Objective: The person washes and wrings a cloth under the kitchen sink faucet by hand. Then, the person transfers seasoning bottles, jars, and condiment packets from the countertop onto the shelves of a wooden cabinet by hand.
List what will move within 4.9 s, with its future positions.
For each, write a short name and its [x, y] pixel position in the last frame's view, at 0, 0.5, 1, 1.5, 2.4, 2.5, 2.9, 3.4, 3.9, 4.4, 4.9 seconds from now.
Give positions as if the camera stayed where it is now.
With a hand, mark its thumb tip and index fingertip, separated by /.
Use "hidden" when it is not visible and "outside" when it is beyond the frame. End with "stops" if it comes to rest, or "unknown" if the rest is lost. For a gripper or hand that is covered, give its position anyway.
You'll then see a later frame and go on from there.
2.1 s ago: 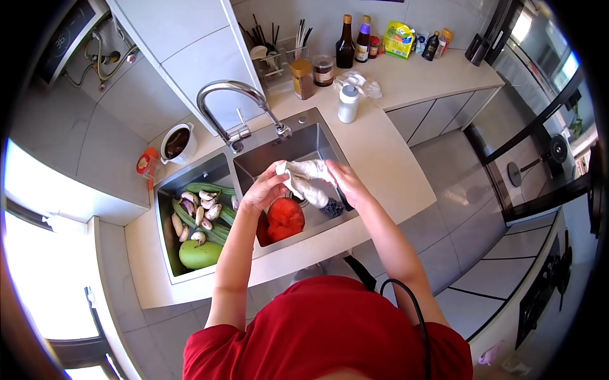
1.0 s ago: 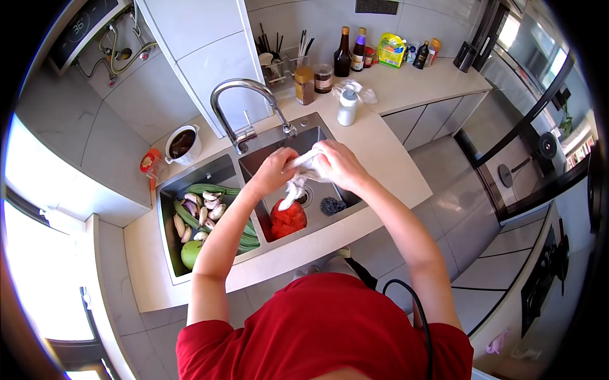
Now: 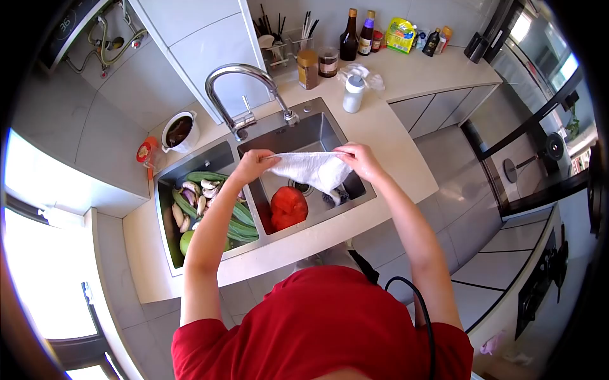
white dish cloth: [314, 171] [317, 232] [318, 235] stops
white jar with grey lid: [353, 93] [353, 93] [353, 93] [353, 93] [353, 93] [353, 93] [353, 93] [354, 92] [391, 105] [504, 212] [525, 335]
left hand: [277, 160]/[274, 161] [298, 223]/[296, 201] [309, 234]/[307, 217] [304, 219]/[306, 207] [373, 188]/[359, 170] [324, 179]/[336, 167] [335, 173]/[317, 141] [365, 105]/[343, 87] [396, 120]/[382, 103] [494, 224]/[502, 205] [516, 336]/[526, 332]
right hand: [339, 156]/[336, 151] [342, 209]/[343, 191] [321, 227]/[321, 209] [329, 212]/[325, 204] [388, 176]/[369, 171] [382, 145]/[367, 155] [360, 143]/[359, 137] [360, 98]/[359, 78] [401, 112]/[402, 94] [503, 221]/[514, 215] [522, 334]/[525, 343]

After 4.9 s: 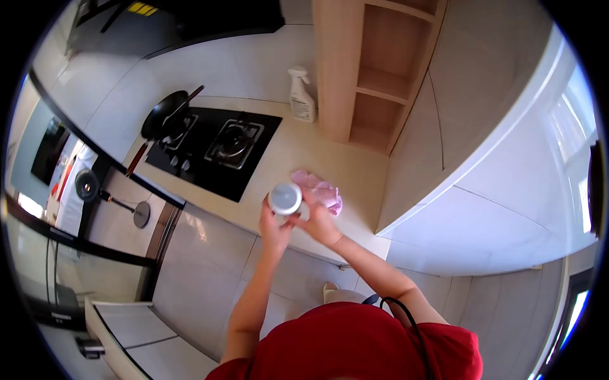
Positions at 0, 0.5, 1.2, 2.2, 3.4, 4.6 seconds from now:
white jar with grey lid: [285, 202] [368, 125] [364, 120] [364, 115] stops
left hand: [298, 216]/[277, 195] [367, 136]/[360, 117] [362, 135]/[355, 120] [355, 143]/[354, 136] outside unknown
right hand: [290, 218]/[295, 186] [360, 133]/[376, 120] [362, 130]/[374, 117] [366, 137]/[371, 133] outside unknown

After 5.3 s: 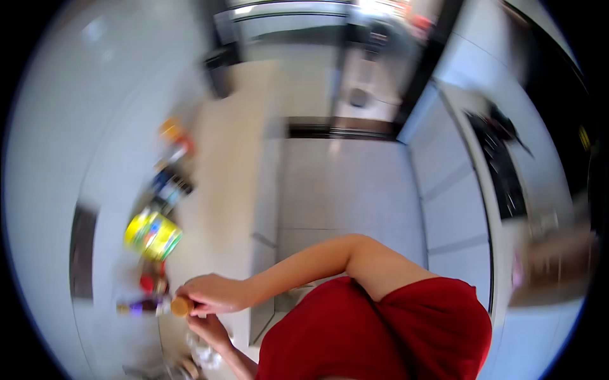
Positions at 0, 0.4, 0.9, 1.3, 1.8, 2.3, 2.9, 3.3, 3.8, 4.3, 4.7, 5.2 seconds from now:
dark bottle with orange cap: [190, 304] [443, 190] [537, 230] [549, 277] [540, 286] [542, 285] [536, 286] stops
left hand: [204, 303]/[189, 295] [425, 200]/[421, 194] [534, 235]/[539, 229] [550, 279]/[554, 276] [541, 288]/[546, 286] [542, 289]/[546, 285] [537, 286]/[539, 281] [532, 279]/[530, 282] outside [208, 354]/[203, 339] [150, 308]/[144, 325] [152, 301]/[142, 311]
right hand: [195, 313]/[183, 298] [437, 200]/[440, 184] [543, 225]/[547, 228] [558, 270]/[558, 275] [547, 282]/[548, 287] [547, 284]/[550, 288] [532, 287]/[535, 293] [513, 297]/[514, 298] outside [204, 299]/[198, 304] [130, 308]/[123, 296] [137, 316]/[128, 309]

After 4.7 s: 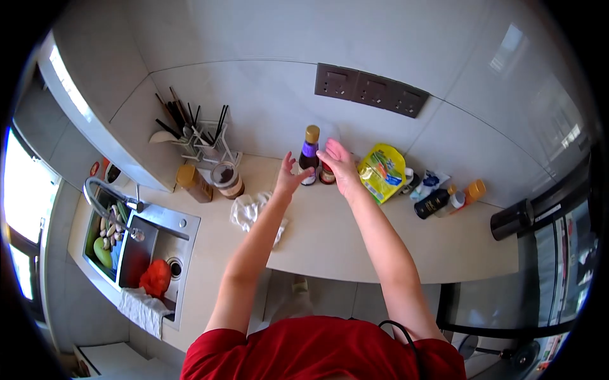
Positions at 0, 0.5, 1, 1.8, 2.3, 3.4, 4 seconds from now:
sauce bottle with purple label: [308, 157] [308, 157] [252, 274] hidden hidden hidden hidden
left hand: [313, 171]/[288, 152] [317, 170]/[303, 152] [278, 286]/[243, 284] unknown
right hand: [320, 152]/[329, 140] [305, 153]/[310, 139] [258, 302]/[239, 283] unknown

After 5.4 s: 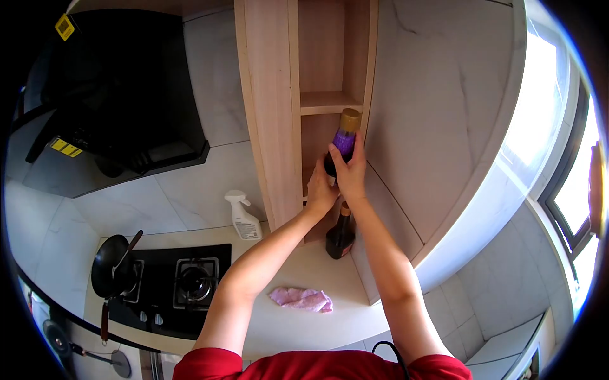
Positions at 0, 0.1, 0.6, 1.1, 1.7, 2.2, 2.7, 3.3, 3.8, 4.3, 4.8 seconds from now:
sauce bottle with purple label: [341, 150] [338, 150] [337, 143] [340, 145] [352, 95] [343, 37] [333, 39] [335, 50] [339, 39] [338, 44] [334, 46]
left hand: [341, 183]/[327, 157] [340, 182]/[326, 156] [340, 173]/[327, 152] [345, 175]/[331, 152] [353, 135]/[336, 102] [347, 78]/[325, 47] [337, 70]/[312, 48] [344, 68]/[324, 57] [342, 68]/[324, 53] [336, 60]/[326, 59] [336, 69]/[317, 59]
right hand: [332, 146]/[354, 129] [330, 147]/[352, 129] [331, 139]/[348, 126] [334, 139]/[352, 126] [342, 94]/[367, 75] [334, 29]/[361, 15] [332, 21]/[339, 21] [329, 28]/[352, 24] [333, 34]/[353, 19] [332, 57]/[354, 38] [326, 56]/[342, 52]

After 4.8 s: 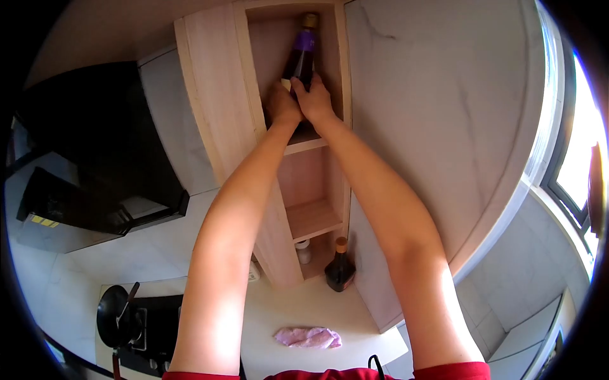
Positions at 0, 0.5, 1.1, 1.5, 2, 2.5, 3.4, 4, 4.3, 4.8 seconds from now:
sauce bottle with purple label: [299, 68] [310, 98] [321, 70] [320, 70] [304, 69] [306, 73] [358, 107] hidden hidden hidden
left hand: [307, 94]/[285, 86] [321, 107]/[294, 98] [336, 100]/[311, 89] [335, 99]/[315, 95] [318, 89]/[311, 85] [313, 113]/[299, 98] [307, 287]/[329, 272] unknown
right hand: [292, 81]/[312, 73] [299, 80]/[321, 74] [310, 86]/[339, 68] [311, 85]/[335, 73] [301, 85]/[319, 76] [322, 115]/[323, 100] [350, 300]/[340, 275] unknown

